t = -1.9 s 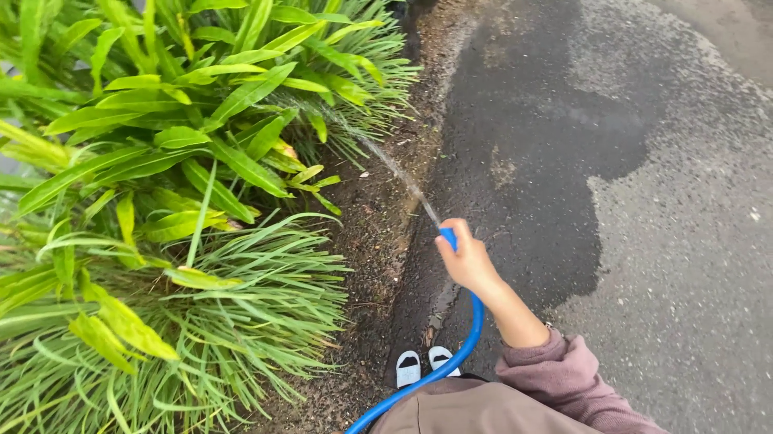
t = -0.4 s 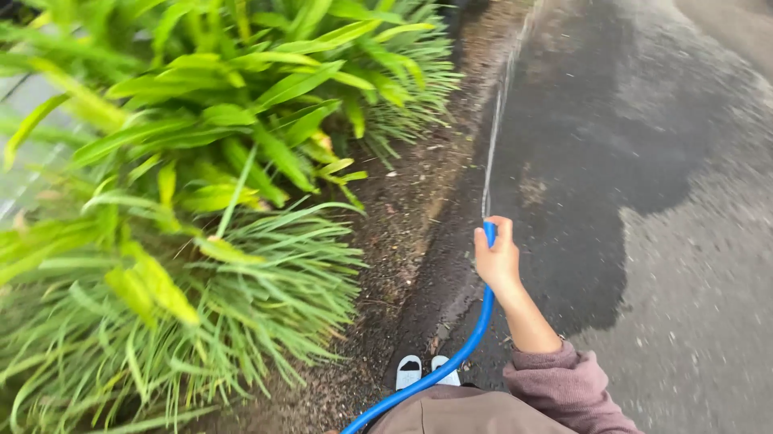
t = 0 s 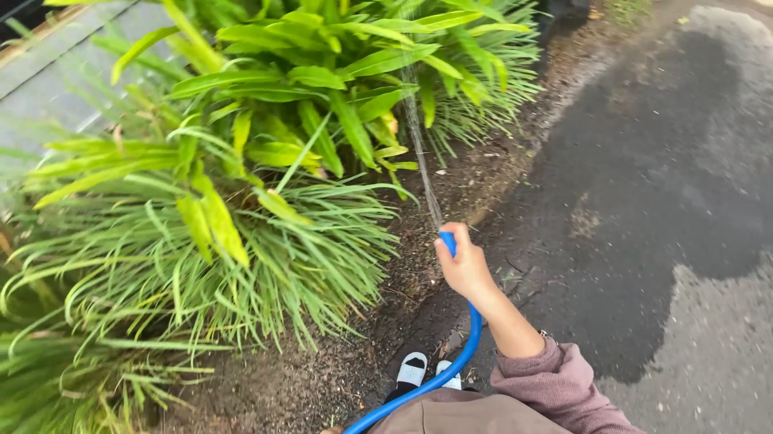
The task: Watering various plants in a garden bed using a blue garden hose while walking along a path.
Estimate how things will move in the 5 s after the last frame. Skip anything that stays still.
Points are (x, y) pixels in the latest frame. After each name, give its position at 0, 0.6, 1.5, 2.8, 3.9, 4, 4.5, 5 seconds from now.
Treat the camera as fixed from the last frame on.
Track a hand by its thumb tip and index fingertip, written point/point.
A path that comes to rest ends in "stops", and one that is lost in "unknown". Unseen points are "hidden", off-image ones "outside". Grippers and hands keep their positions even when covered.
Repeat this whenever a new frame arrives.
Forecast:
blue garden hose: (440, 380) (414, 402) (432, 394) (395, 413) (375, 430) outside (377, 427) (418, 390)
right hand: (438, 245)/(443, 235) (379, 285)/(376, 274) (526, 245)/(534, 241) (423, 254)/(428, 242) (371, 262)/(375, 255) (349, 280)/(352, 268) (368, 261)/(372, 251) (510, 249)/(519, 243)

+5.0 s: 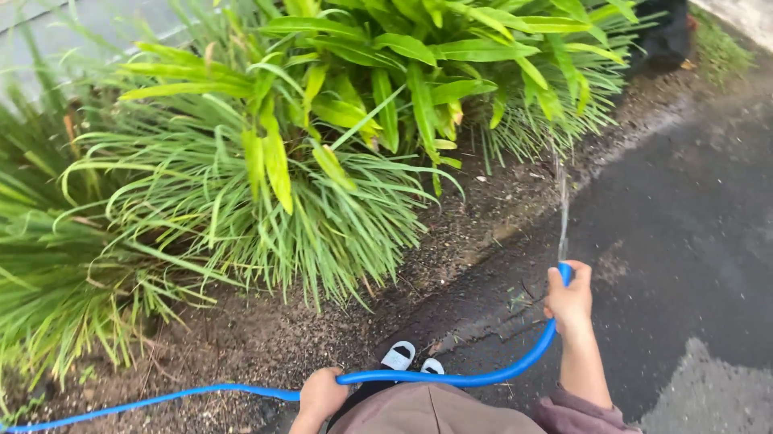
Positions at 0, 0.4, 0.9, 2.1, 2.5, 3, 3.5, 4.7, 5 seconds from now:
blue garden hose: (423, 377) (415, 378) (372, 395) (412, 361) (401, 365) (352, 404) (350, 406) (433, 374) (430, 369)
left hand: (341, 384)/(342, 392) (345, 380)/(341, 395) outside (328, 377)/(332, 383) (324, 385)/(323, 394) outside outside (345, 366)/(344, 375) (342, 364)/(341, 374)
right hand: (553, 270)/(563, 267) (523, 251)/(529, 245) (395, 253)/(396, 245) (555, 247)/(566, 247) (516, 230)/(528, 227) (373, 237)/(374, 229) (358, 249)/(359, 239) (559, 261)/(564, 257) (550, 249)/(555, 247)

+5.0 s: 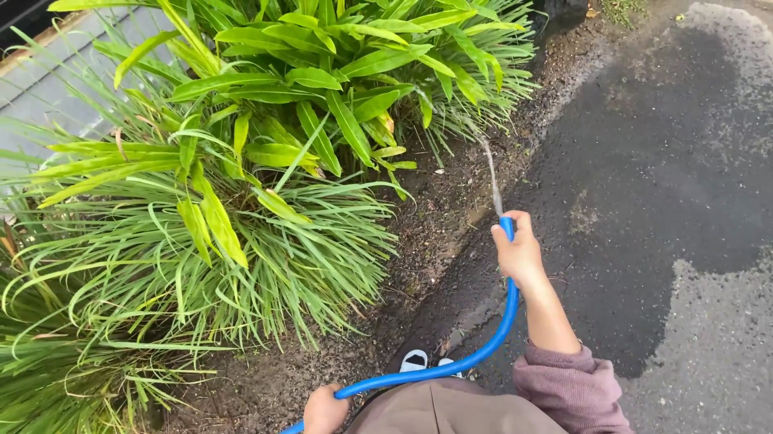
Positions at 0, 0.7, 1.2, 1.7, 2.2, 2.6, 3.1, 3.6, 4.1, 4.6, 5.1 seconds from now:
blue garden hose: (425, 374) (422, 375) (423, 373) (422, 376) (407, 391) (388, 405) (378, 415) (377, 410) (378, 412) (385, 392) (386, 393)
left hand: (346, 395)/(347, 405) (344, 403)/(345, 412) (347, 402)/(348, 409) (346, 404)/(347, 411) (344, 416)/(346, 426) (344, 430)/outside outside outside outside (337, 428)/(340, 427) (339, 383)/(328, 401)
right hand: (497, 226)/(502, 222) (488, 222)/(493, 218) (494, 221)/(501, 217) (491, 225)/(497, 218) (458, 242)/(463, 234) (420, 265)/(419, 252) (403, 255)/(401, 246) (394, 243)/(389, 230) (390, 237)/(388, 225) (434, 244)/(432, 236) (451, 282)/(451, 273)

